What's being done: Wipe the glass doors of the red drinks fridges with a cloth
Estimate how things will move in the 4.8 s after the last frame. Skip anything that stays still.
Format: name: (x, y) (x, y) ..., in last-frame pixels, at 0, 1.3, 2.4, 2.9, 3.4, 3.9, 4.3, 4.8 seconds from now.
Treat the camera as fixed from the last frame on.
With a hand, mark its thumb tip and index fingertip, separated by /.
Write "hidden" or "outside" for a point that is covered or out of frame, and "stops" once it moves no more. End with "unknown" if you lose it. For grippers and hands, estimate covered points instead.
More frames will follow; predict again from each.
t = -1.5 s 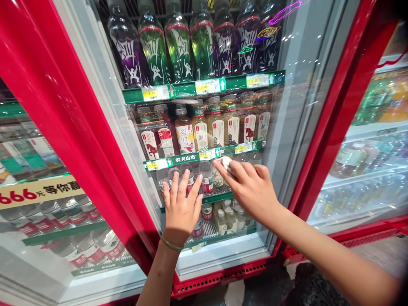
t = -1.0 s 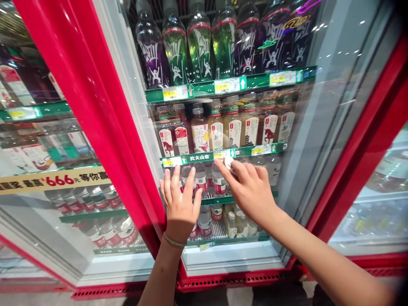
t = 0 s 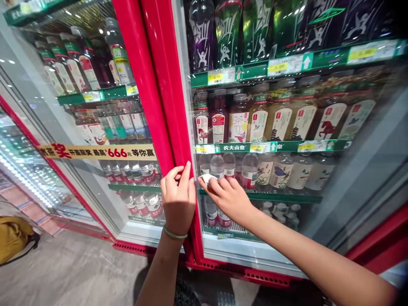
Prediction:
white cleaning cloth: (208, 179) (281, 194) (378, 212) (381, 199) (328, 176) (391, 144) (359, 150) (356, 147)
left hand: (190, 179)/(190, 164) (248, 191)/(253, 172) (287, 206)/(286, 185) (287, 202)/(292, 187) (283, 206)/(284, 185) (282, 182)/(282, 141) (272, 180)/(266, 139) (271, 179)/(268, 139)
right hand: (213, 186)/(196, 176) (289, 202)/(280, 189) (371, 221)/(400, 200) (383, 213)/(371, 187) (335, 191)/(321, 170) (382, 175)/(359, 144) (356, 174)/(338, 149) (354, 172)/(346, 144)

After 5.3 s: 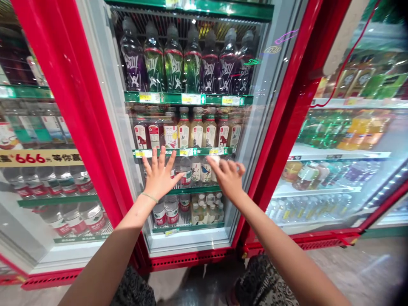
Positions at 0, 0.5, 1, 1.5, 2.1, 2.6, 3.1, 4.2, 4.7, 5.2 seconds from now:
white cleaning cloth: (214, 159) (218, 187) (238, 185) (256, 160) (251, 168) (259, 170) (241, 172) (182, 147) (166, 163) (140, 160)
left hand: (182, 174)/(175, 151) (184, 174)/(175, 151) (193, 177)/(197, 161) (238, 168)/(244, 159) (254, 178)/(258, 171) (257, 175)/(261, 171) (239, 176)/(244, 176) (180, 159)/(186, 149) (161, 171)/(170, 165) (141, 167)/(147, 163)
right hand: (220, 168)/(210, 157) (224, 191)/(211, 186) (238, 187)/(232, 178) (253, 163)/(260, 156) (252, 184)/(256, 169) (251, 193)/(257, 182) (252, 201)/(250, 189) (232, 200)/(234, 189) (229, 199)/(233, 189) (227, 200)/(232, 190)

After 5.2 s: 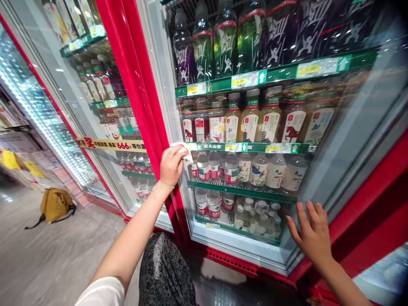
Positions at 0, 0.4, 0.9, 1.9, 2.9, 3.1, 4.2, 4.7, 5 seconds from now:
white cleaning cloth: (183, 152) (206, 173) (193, 170) (183, 164) (213, 138) (248, 188) (309, 198) (325, 199) (285, 183)
left hand: (184, 159)/(189, 156) (204, 178)/(210, 173) (191, 175)/(197, 172) (184, 166)/(187, 166) (219, 154)/(222, 143) (244, 191)/(254, 186) (307, 202)/(323, 201) (320, 205)/(342, 209) (280, 189)/(295, 183)
right hand: (287, 217)/(298, 207) (275, 184)/(279, 170) (250, 168)/(246, 152) (250, 168)/(246, 153) (305, 165)/(307, 144) (308, 166)/(309, 144) (358, 154)/(349, 132) (360, 154)/(350, 132) (359, 154)/(354, 132)

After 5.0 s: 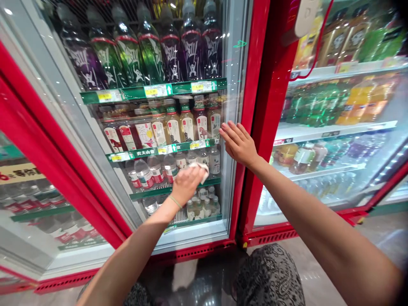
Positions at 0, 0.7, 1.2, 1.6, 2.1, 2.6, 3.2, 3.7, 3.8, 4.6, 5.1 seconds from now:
white cleaning cloth: (200, 171) (141, 171) (143, 176) (131, 198) (120, 198) (123, 200) (147, 187) (165, 187) (160, 160) (156, 176) (110, 173)
left hand: (197, 176)/(205, 169) (143, 178)/(149, 171) (143, 184)/(146, 176) (137, 198)/(133, 190) (130, 201)/(119, 189) (135, 203)/(119, 194) (154, 195)/(149, 181) (170, 195)/(168, 182) (165, 173)/(160, 157) (161, 183)/(155, 169) (125, 182)/(110, 170)
right hand: (226, 142)/(218, 130) (190, 163)/(177, 154) (189, 163)/(176, 154) (187, 163)/(176, 153) (186, 164)/(174, 154) (186, 164)/(174, 154) (188, 163)/(175, 155) (188, 164)/(176, 154) (188, 163)/(176, 154) (189, 163)/(178, 153) (192, 166)/(181, 158)

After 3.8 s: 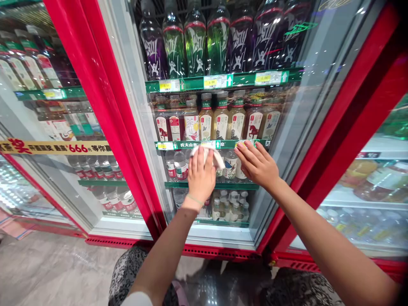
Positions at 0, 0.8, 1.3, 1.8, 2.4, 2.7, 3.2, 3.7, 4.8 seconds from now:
white cleaning cloth: (210, 155) (200, 170) (160, 160) (259, 160) (231, 159) (160, 163) (217, 167) (292, 177) (227, 176)
left hand: (212, 169)/(211, 152) (203, 178)/(201, 163) (171, 171)/(160, 157) (259, 174)/(266, 156) (228, 172)/(232, 155) (166, 175)/(164, 160) (218, 181)/(220, 164) (282, 187)/(300, 175) (228, 190)/(232, 174)
right hand: (241, 162)/(236, 150) (241, 162)/(235, 150) (246, 167)/(242, 156) (306, 181)/(312, 165) (281, 185)/(279, 166) (240, 187)/(232, 172) (285, 182)/(286, 165) (318, 191)/(326, 171) (292, 190)/(291, 171)

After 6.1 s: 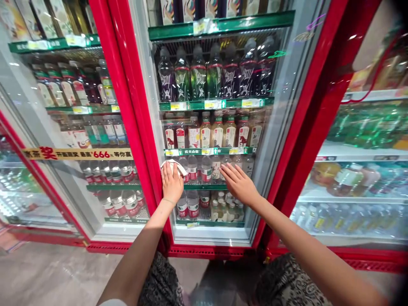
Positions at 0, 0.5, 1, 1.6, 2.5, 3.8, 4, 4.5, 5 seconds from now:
white cleaning cloth: (175, 167) (270, 165) (239, 162) (173, 164) (274, 162) (220, 170) (254, 174) (247, 181) (177, 182)
left hand: (181, 175)/(176, 163) (267, 175)/(277, 163) (236, 173)/(243, 159) (177, 173)/(175, 160) (269, 172)/(282, 161) (222, 180)/(224, 166) (253, 184)/(260, 172) (245, 190)/(251, 179) (183, 190)/(177, 179)
right hand: (228, 181)/(220, 169) (290, 183)/(289, 168) (255, 179)/(250, 164) (210, 176)/(201, 165) (290, 180)/(291, 165) (263, 183)/(262, 169) (280, 186)/(281, 172) (269, 188)/(269, 175) (226, 188)/(219, 177)

